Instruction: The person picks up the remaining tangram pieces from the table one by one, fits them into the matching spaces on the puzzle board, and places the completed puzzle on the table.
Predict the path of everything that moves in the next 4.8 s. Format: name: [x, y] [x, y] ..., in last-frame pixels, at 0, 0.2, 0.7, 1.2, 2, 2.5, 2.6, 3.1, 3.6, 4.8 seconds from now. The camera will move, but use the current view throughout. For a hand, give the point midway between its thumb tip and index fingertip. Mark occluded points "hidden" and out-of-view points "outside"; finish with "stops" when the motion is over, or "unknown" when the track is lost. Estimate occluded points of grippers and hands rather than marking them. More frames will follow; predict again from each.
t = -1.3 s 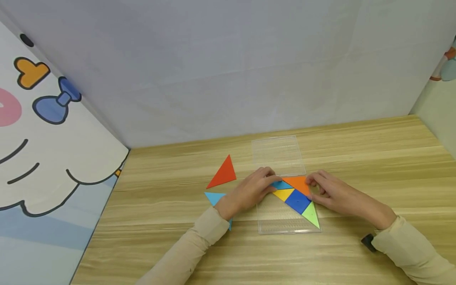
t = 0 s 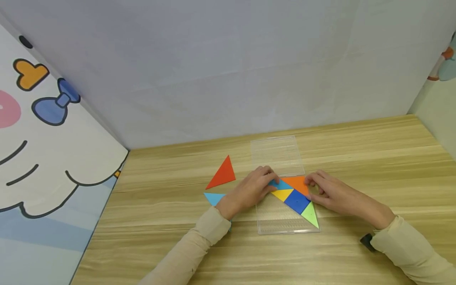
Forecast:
large light blue triangle tangram piece: [215, 199] [215, 199] [215, 199] [215, 199] [215, 199] [215, 199] [215, 199] [215, 199] [215, 199] [217, 208]
left hand: [272, 183] [270, 183] [270, 182] [269, 183] [262, 181] [255, 184] [253, 184] [246, 186] [240, 187] [227, 196]

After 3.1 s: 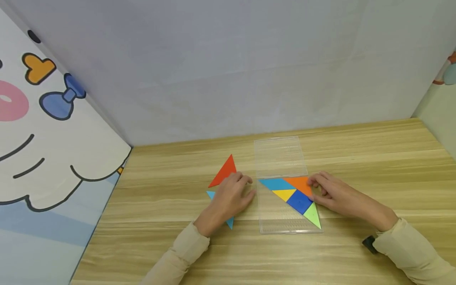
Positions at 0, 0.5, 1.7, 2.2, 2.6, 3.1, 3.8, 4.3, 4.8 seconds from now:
left hand: [249, 185] [243, 185] [230, 194] [231, 196] [231, 197] [230, 198] stops

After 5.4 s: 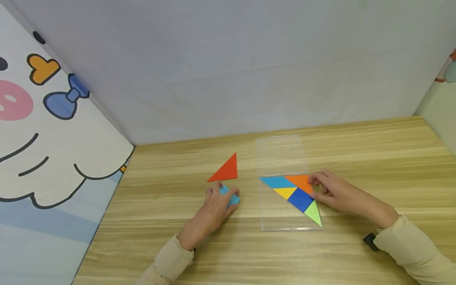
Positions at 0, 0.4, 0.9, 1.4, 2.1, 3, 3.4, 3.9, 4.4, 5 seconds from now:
large light blue triangle tangram piece: [227, 198] [228, 198] [226, 198] [227, 199] [228, 199] [226, 197] [226, 196] [234, 194] [243, 195] [256, 196]
left hand: [234, 197] [234, 196] [234, 197] [233, 198] [232, 197] [233, 195] [233, 194] [241, 192] [250, 192] [263, 194]

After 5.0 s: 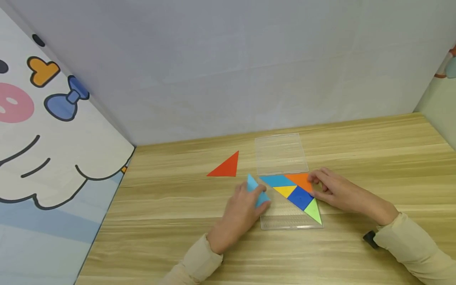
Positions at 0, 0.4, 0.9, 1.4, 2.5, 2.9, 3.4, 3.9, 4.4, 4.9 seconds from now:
large light blue triangle tangram piece: [256, 195] [261, 197] [268, 199] [269, 202] [271, 197] stops
left hand: [263, 193] [267, 194] [270, 198] [270, 201] [271, 195] stops

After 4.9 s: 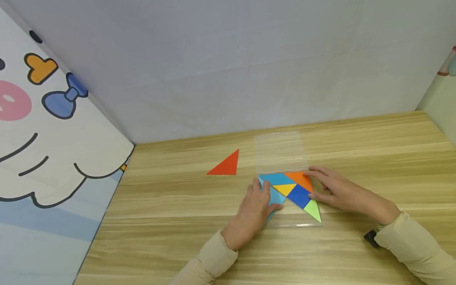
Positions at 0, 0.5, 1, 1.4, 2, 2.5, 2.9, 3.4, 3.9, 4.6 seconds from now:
left hand: [269, 193] [269, 193] [260, 187] [255, 183] [245, 175] [230, 170] stops

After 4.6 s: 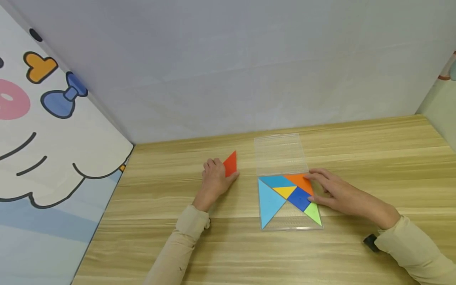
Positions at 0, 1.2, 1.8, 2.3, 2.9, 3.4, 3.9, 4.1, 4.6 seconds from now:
large red triangle tangram piece: [228, 167] [229, 172] [234, 178] [238, 182] [243, 185] [251, 192] [257, 199] [260, 204] [263, 211]
left hand: [227, 170] [227, 175] [233, 180] [237, 183] [242, 183] [249, 188] [257, 191] [261, 193] [264, 200]

